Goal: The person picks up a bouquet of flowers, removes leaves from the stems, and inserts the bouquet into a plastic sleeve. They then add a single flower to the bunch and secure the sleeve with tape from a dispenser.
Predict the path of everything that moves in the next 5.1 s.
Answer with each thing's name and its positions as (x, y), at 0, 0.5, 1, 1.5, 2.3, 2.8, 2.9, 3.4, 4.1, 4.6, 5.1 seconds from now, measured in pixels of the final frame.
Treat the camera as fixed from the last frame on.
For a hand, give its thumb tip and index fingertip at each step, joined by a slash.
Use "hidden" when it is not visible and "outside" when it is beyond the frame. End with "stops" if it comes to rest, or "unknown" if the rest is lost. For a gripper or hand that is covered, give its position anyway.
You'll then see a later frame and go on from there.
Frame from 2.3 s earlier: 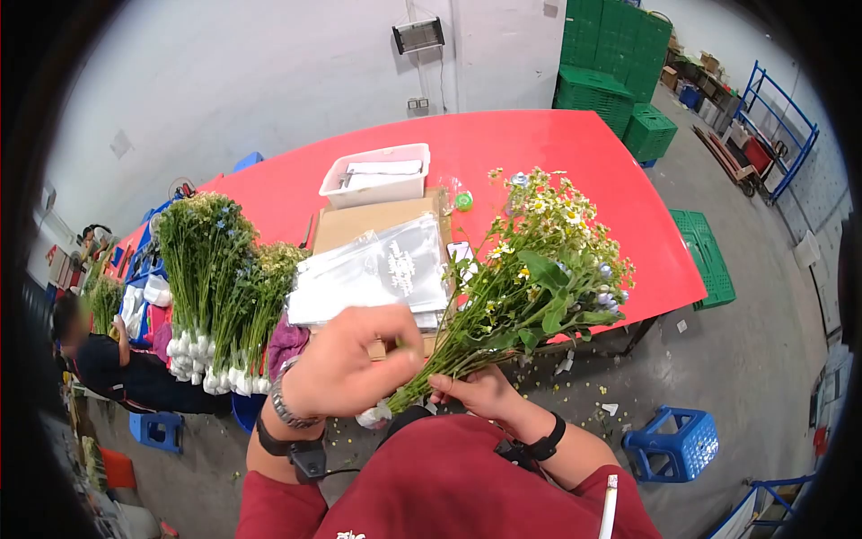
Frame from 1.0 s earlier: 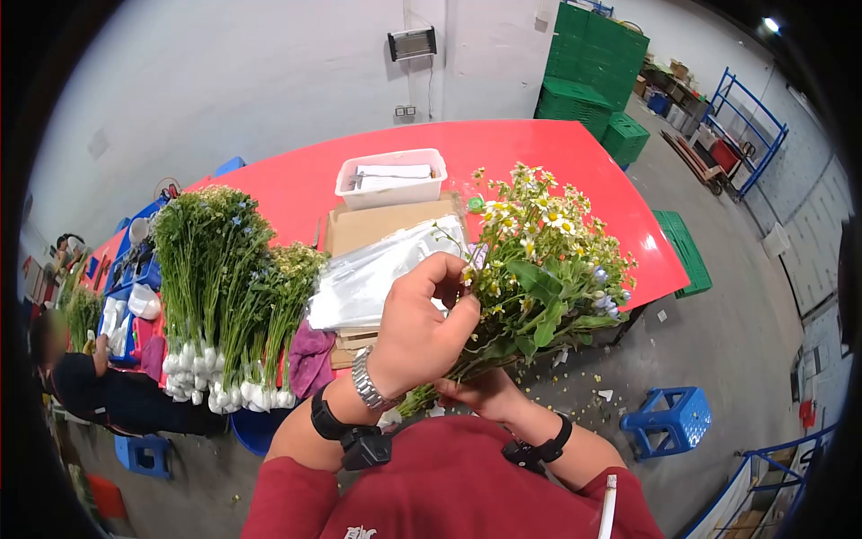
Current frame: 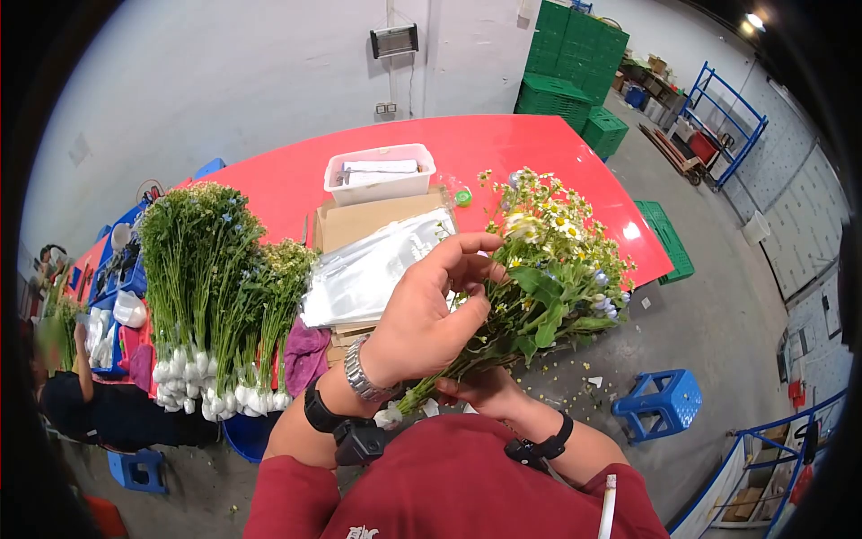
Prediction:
bouquet of white daisies and blue flowers: (525, 294) (523, 294) (520, 293) (523, 293) (520, 295) (543, 307) (553, 316) (574, 329) (603, 285) (614, 280) (607, 290)
left hand: (484, 300)/(497, 249) (470, 300)/(492, 253) (483, 292)/(480, 284) (485, 302)/(476, 300) (471, 297)/(470, 294) (373, 323)/(376, 330) (377, 341)/(377, 343) (397, 379)/(393, 372) (569, 332)/(572, 319) (585, 325)/(590, 315) (578, 350)/(584, 347)
right hand: (437, 381)/(438, 369) (436, 382)/(436, 370) (434, 381)/(434, 364) (438, 379)/(437, 365) (438, 380)/(438, 376) (458, 381)/(441, 372) (462, 384)/(449, 369) (477, 397)/(465, 372) (536, 361)/(532, 357) (557, 354)/(553, 350) (555, 353)/(543, 352)

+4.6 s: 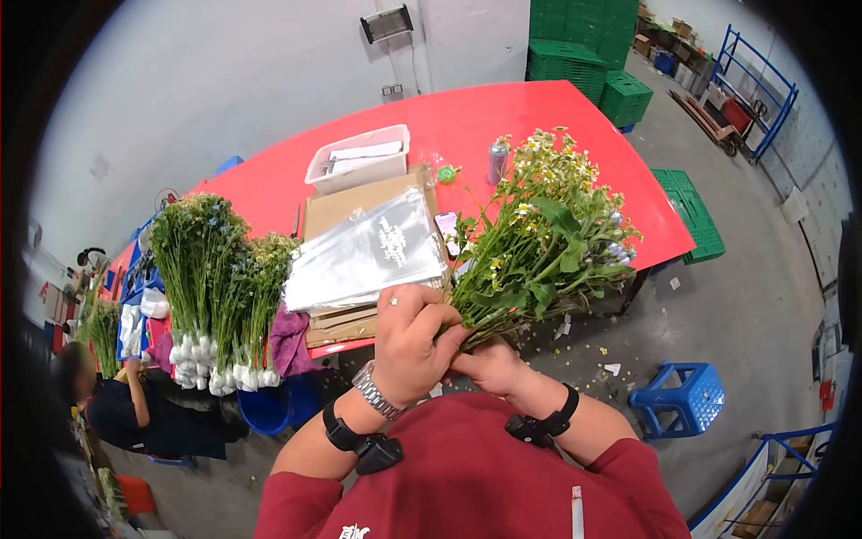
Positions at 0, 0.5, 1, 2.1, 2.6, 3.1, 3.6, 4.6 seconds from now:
bouquet of white daisies and blue flowers: (533, 267) (522, 281) (529, 297) (538, 296) (535, 292) (545, 295) (570, 300) (538, 284)
left hand: (458, 328)/(456, 316) (432, 359)/(425, 358) (382, 396)/(378, 377) (430, 363)/(443, 350) (420, 356)/(441, 348) (409, 374)/(417, 350) (417, 351)/(422, 337) (424, 348)/(411, 344)
right hand: (441, 356)/(438, 351) (438, 355)/(428, 352) (433, 371)/(422, 341) (440, 368)/(428, 359) (430, 370)/(421, 365) (433, 368)/(422, 345) (467, 374)/(463, 356) (431, 379)/(426, 350)

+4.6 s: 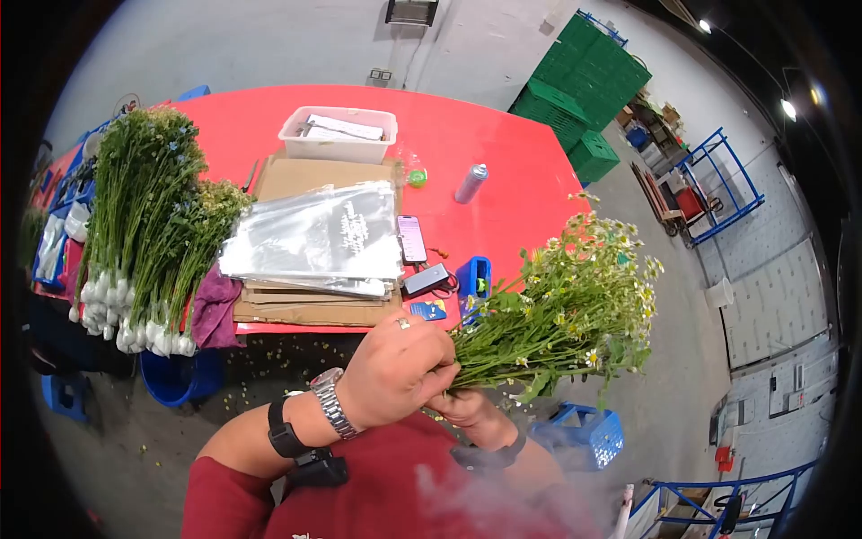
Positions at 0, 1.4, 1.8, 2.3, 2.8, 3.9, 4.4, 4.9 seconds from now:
bouquet of white daisies and blue flowers: (550, 323) (551, 334) (541, 328) (545, 335) (548, 340) (552, 341) (546, 333) (542, 334)
small green leaf sprig: hidden hidden hidden hidden hidden (498, 331) (474, 350) (284, 327)
left hand: (447, 367)/(443, 363) (418, 341)/(419, 320) (467, 323)/(460, 308) (461, 344)/(452, 339) (438, 359)/(444, 341) (497, 364)/(489, 356) (480, 366)/(467, 355) (311, 346)/(302, 335)
right hand: (424, 395)/(420, 364) (424, 397)/(414, 374) (420, 406)/(407, 403) (421, 413)/(411, 409) (430, 413)/(418, 406) (421, 403)/(412, 366) (426, 397)/(418, 363) (425, 393)/(422, 368)

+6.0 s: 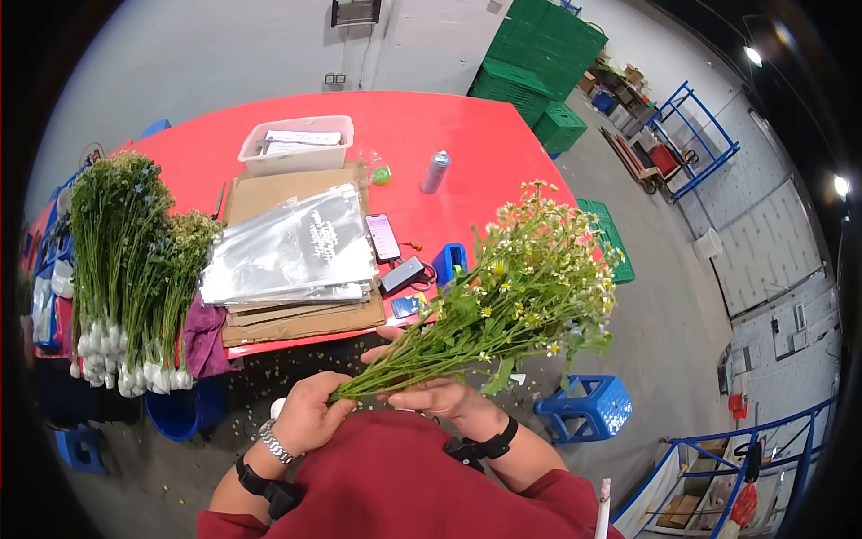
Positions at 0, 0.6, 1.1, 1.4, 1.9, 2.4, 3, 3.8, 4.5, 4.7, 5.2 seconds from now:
bouquet of white daisies and blue flowers: (501, 306) (495, 303) (496, 320) (493, 319) (481, 321) (499, 325) (518, 381) (577, 375) (587, 266) (550, 231) (503, 167)
left hand: (356, 406)/(354, 391) (360, 400)/(357, 379) (360, 411)/(350, 386) (356, 411)/(344, 388) (346, 405)/(333, 387) (343, 413)/(328, 365) (350, 399)/(344, 375) (406, 356)/(396, 359) (367, 245)/(344, 235) (349, 247)/(344, 249) (325, 246)/(317, 253)
right hand: (392, 400)/(380, 334) (393, 379)/(381, 347) (400, 388)/(375, 356) (393, 400)/(375, 339) (392, 409)/(383, 341) (400, 370)/(390, 351) (570, 353)/(552, 340) (605, 350)/(614, 338) (581, 260)/(565, 247) (524, 225)/(508, 218) (494, 171)/(464, 171)

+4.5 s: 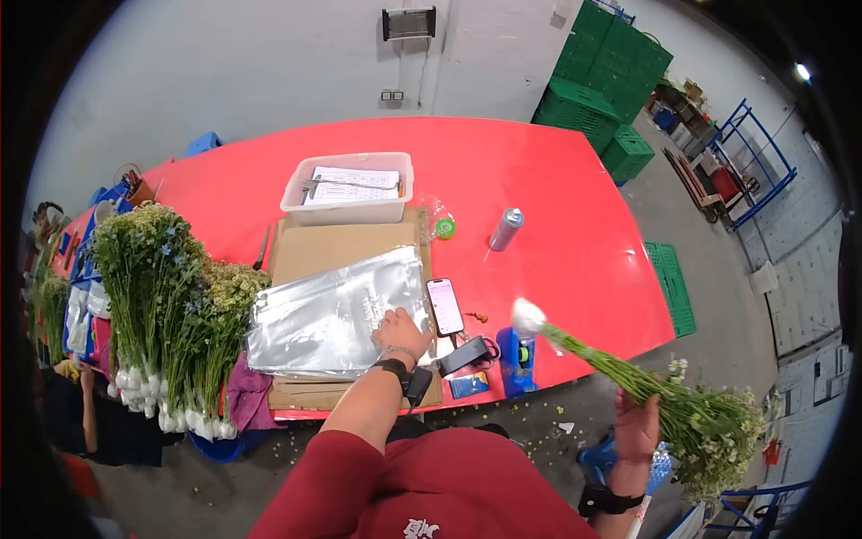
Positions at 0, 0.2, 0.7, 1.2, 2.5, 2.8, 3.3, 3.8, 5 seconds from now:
bouquet of white daisies and blue flowers: (663, 404) (637, 372) (599, 291) (567, 300) (509, 232) (447, 213) (446, 217) (455, 174) (375, 167)
clear plastic sleeve: (343, 317) (343, 317) (344, 322) (346, 323) (355, 303) (350, 300) (345, 308) (357, 272) (374, 259)
left hand: (428, 331)/(402, 317) (407, 333)/(401, 331) (380, 337)/(371, 342) (387, 319)/(386, 329) (390, 268)/(388, 281) (368, 280)/(357, 282) (345, 295)/(352, 270) (331, 265)/(323, 215) (325, 217)/(337, 184)
right hand: (659, 397)/(646, 376) (611, 362)/(593, 343) (587, 292)/(552, 288) (547, 288)/(519, 278) (431, 294)/(434, 269) (437, 259)/(404, 236) (428, 264)/(406, 249) (434, 235)/(425, 215) (438, 232)/(401, 194)

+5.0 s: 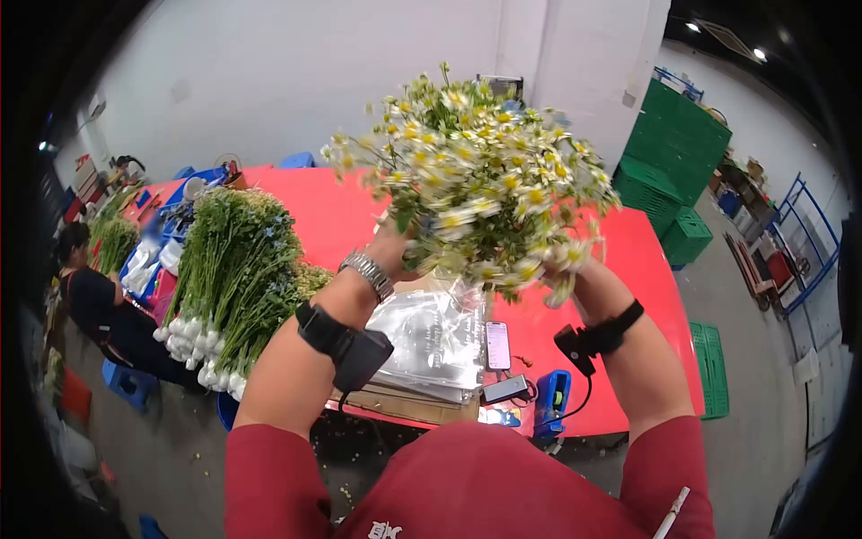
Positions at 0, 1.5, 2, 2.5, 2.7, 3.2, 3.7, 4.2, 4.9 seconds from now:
bouquet of white daisies and blue flowers: (471, 202) (292, 233) (274, 194) (295, 201) (309, 185) (387, 204) (420, 222) (418, 197) (441, 199)
clear plastic sleeve: (451, 280) (400, 261) (379, 251) (396, 253) (405, 254) (438, 253) (431, 277) (412, 262) (421, 254)
left hand: (430, 230)/(441, 211) (354, 261)/(367, 232) (317, 218)/(331, 215) (343, 237)/(348, 229) (360, 224)/(361, 221) (423, 260)/(427, 239) (413, 246)/(425, 231) (404, 243)/(413, 207) (403, 195)/(422, 174)
right hand: (506, 245)/(487, 220) (459, 250)/(444, 212) (429, 289)/(431, 279) (459, 271)/(461, 270) (470, 273)/(468, 248) (475, 216)/(486, 241) (478, 261)/(462, 245) (459, 211)/(452, 208) (479, 181)/(470, 171)

